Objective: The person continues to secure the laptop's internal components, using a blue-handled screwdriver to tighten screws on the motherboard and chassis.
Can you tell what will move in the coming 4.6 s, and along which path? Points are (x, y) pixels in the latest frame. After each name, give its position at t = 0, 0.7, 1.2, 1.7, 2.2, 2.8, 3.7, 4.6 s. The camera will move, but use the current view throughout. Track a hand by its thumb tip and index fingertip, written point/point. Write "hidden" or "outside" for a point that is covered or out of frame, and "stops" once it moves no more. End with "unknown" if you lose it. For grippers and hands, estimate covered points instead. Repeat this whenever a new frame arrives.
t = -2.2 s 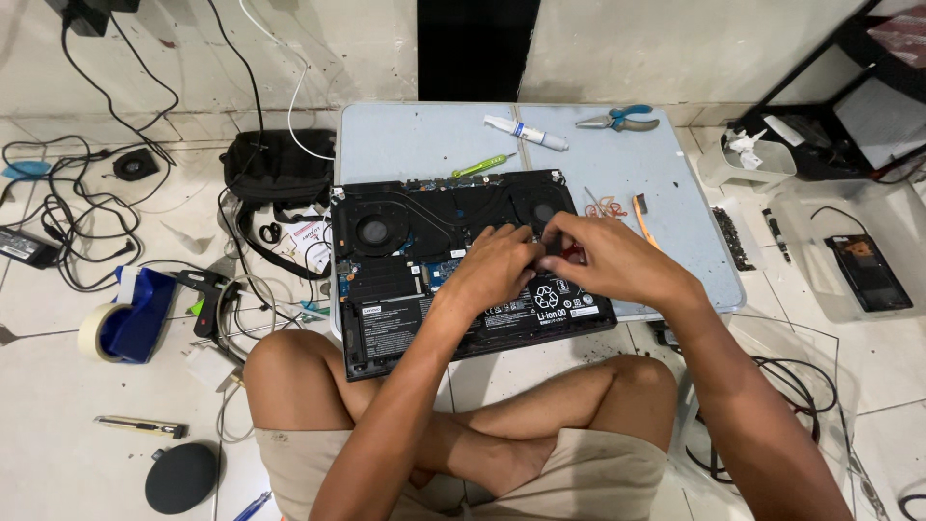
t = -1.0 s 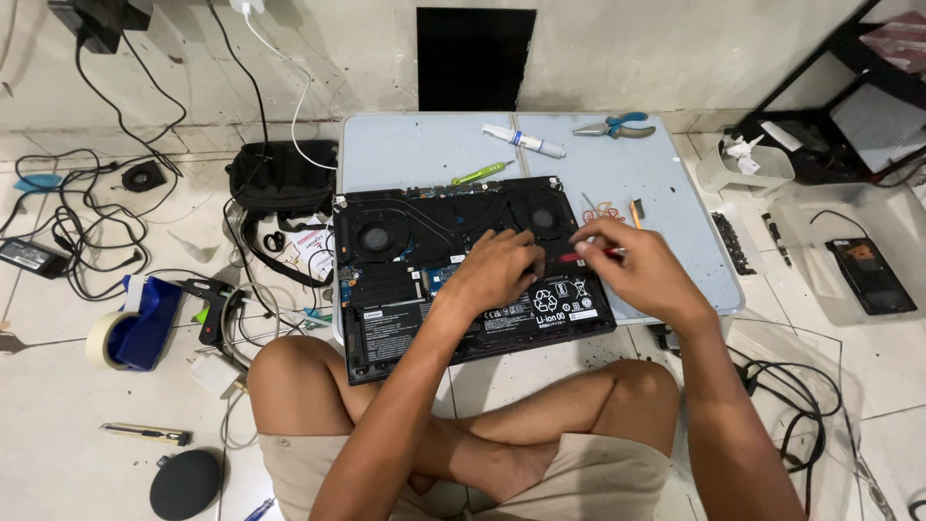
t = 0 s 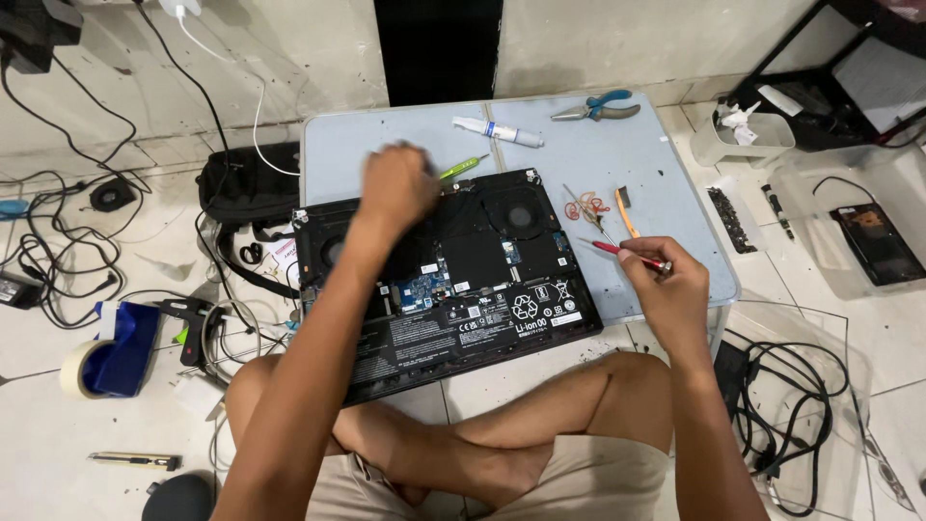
red precision screwdriver: (622, 253) (615, 256) (596, 236) (584, 226) (572, 220) (557, 217) stops
left hand: (433, 190)/(423, 190) (523, 288)/(511, 267) stops
right hand: (626, 261)/(628, 253) (618, 265)/(618, 260) (593, 244)/(596, 238) (580, 235)/(583, 227) (569, 226)/(575, 222) (561, 221)/(583, 229) (564, 216)/(557, 206) (556, 210)/(560, 201)

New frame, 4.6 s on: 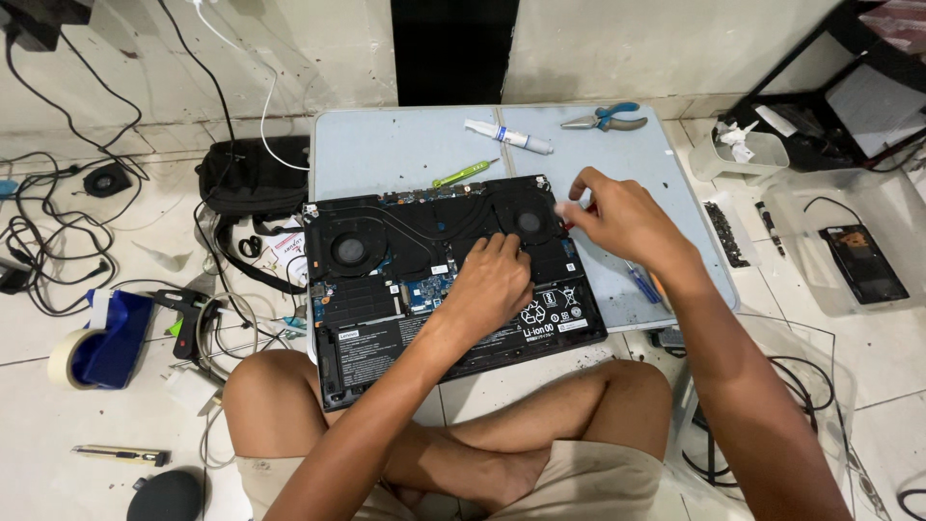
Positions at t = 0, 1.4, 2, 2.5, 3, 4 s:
red precision screwdriver: (573, 221) (582, 222) (595, 219) (606, 203) (565, 183) (501, 189)
black metal cover plate: (550, 262) (551, 260) (555, 256) (539, 238) (454, 184) (403, 159)
left hand: (530, 297)/(519, 273) (535, 292)/(526, 272) (541, 289)/(532, 268) (519, 274)/(513, 251) (436, 222)/(422, 206) (396, 180)/(382, 169)
right hand: (571, 218)/(574, 209) (582, 225)/(583, 213) (600, 229)/(597, 214) (608, 208)/(603, 197) (572, 184)/(568, 181) (509, 192)/(503, 187)

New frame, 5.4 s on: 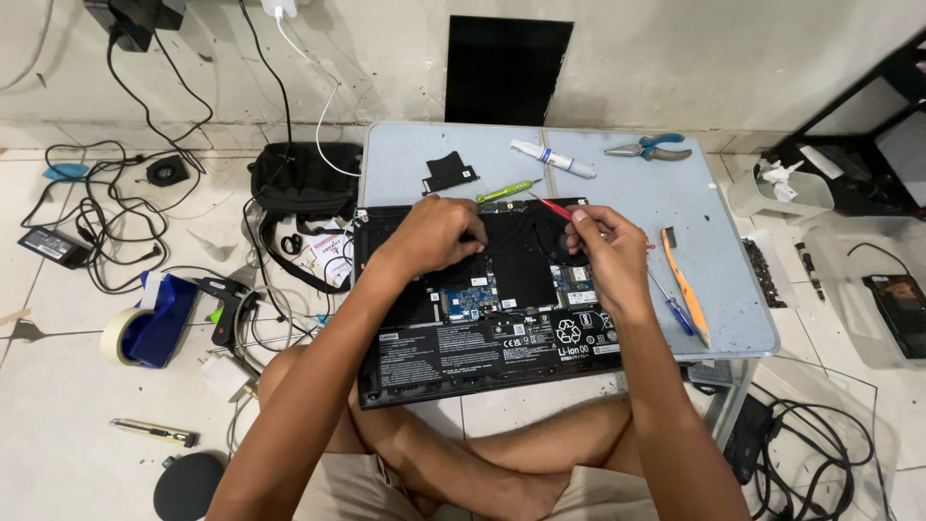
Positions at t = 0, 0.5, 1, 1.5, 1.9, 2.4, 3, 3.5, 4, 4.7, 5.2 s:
red precision screwdriver: (567, 216) (583, 223) (667, 274) (680, 309) (675, 318) (669, 319) (669, 320) (667, 325) (655, 304) stops
left hand: (478, 255)/(483, 253) (475, 241)/(475, 241) (443, 187)/(437, 184) (545, 354)/(530, 316) (549, 377)/(534, 319) stops
right hand: (579, 222)/(572, 214) (599, 233)/(593, 224) (675, 287)/(673, 279) (683, 322)/(687, 312) (683, 325)/(683, 323) (676, 329)/(678, 324) (674, 329)/(673, 323) (675, 334)/(673, 330) (666, 317)/(665, 315) stops

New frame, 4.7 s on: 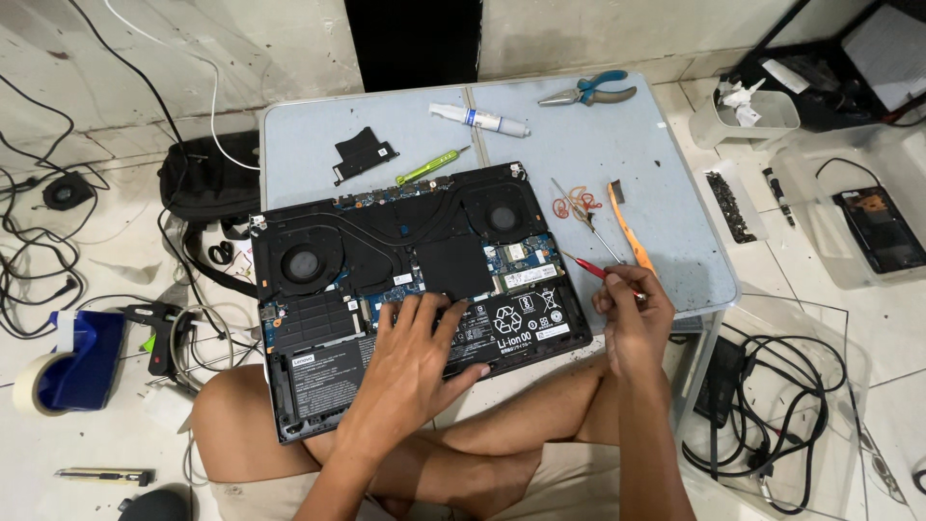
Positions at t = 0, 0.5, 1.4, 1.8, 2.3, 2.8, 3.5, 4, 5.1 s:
black metal cover plate: (363, 152) (363, 152) (363, 152) (363, 152) (363, 152) (363, 152) (364, 147) (369, 144) (371, 135)
left hand: (487, 373)/(463, 311) (488, 373)/(464, 311) (489, 370)/(464, 311) (490, 371)/(463, 312) (469, 382)/(458, 333) (379, 249)/(371, 243) (361, 165)/(359, 153) (365, 174)/(361, 168) (373, 161)/(363, 133)

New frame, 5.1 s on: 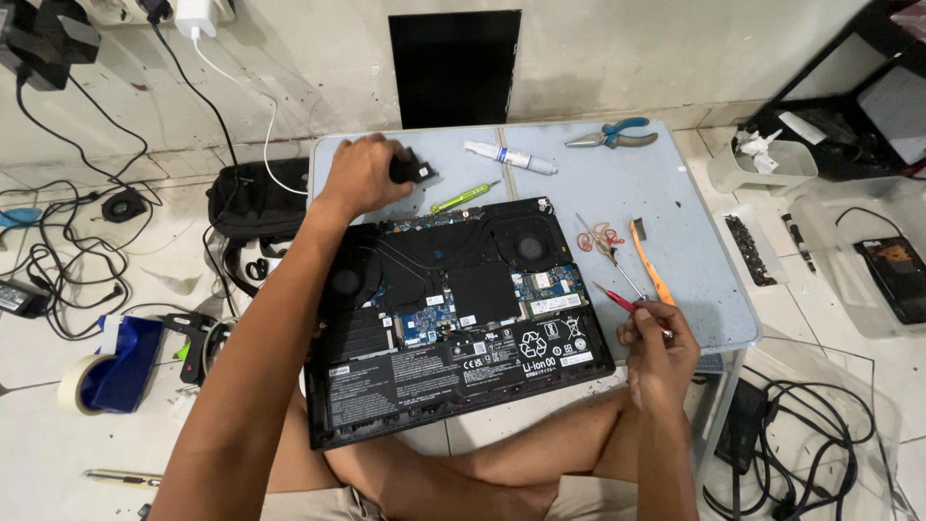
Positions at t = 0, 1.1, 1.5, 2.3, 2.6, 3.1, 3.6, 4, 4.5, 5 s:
red precision screwdriver: (629, 307) (625, 307) (640, 307) (639, 311) (618, 310) (605, 309) (605, 311) (617, 300) (643, 315) (613, 327)
black metal cover plate: (412, 169) (562, 295) stops
left hand: (414, 194)/(406, 167) (560, 336)/(560, 307) (557, 320)/(558, 295) (555, 319)/(559, 298) (523, 343)/(528, 327) (504, 336)/(526, 323) (505, 337)/(532, 326) (401, 205)/(408, 201) (390, 208)/(402, 210) (499, 250)/(493, 254)
right hand: (640, 321)/(640, 314) (606, 319)/(606, 310) (624, 319)/(620, 317) (626, 319)/(621, 317) (609, 320)/(598, 307) (601, 323)/(590, 303) (600, 325)/(591, 306) (613, 310)/(614, 295) (638, 332)/(640, 315) (617, 358)/(619, 342)

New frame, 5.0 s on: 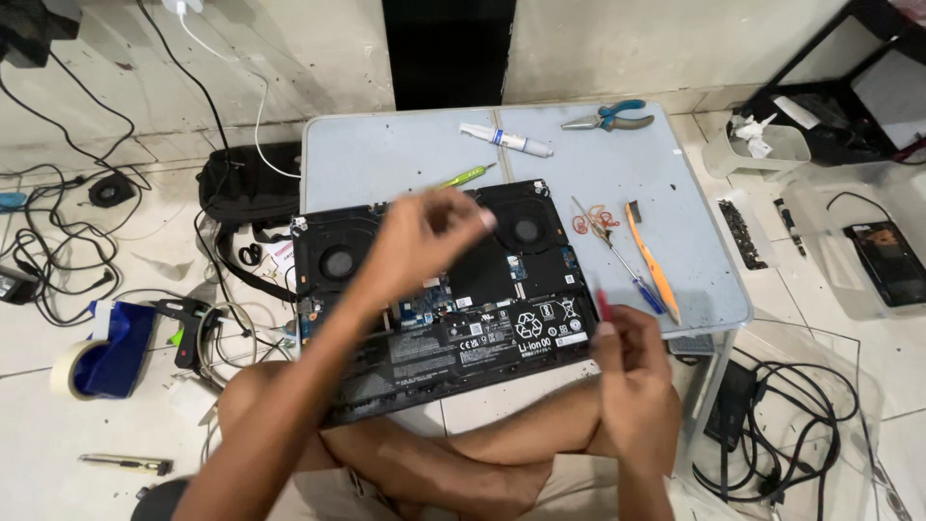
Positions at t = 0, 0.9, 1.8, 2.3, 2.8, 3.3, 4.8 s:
red precision screwdriver: (603, 307) (551, 366) (590, 344) (654, 312) (636, 295) (631, 292) (600, 270)
left hand: (490, 229)/(484, 234) (509, 338)/(512, 334) (538, 317)/(544, 320) (571, 340)/(565, 286) (575, 328)/(563, 297) (574, 329)/(563, 297) (565, 351)/(549, 302)
right hand: (607, 337)/(609, 322) (555, 380)/(549, 365) (604, 361)/(603, 355) (660, 321)/(660, 317) (646, 308)/(641, 301) (640, 302)/(635, 296) (599, 281)/(611, 267)

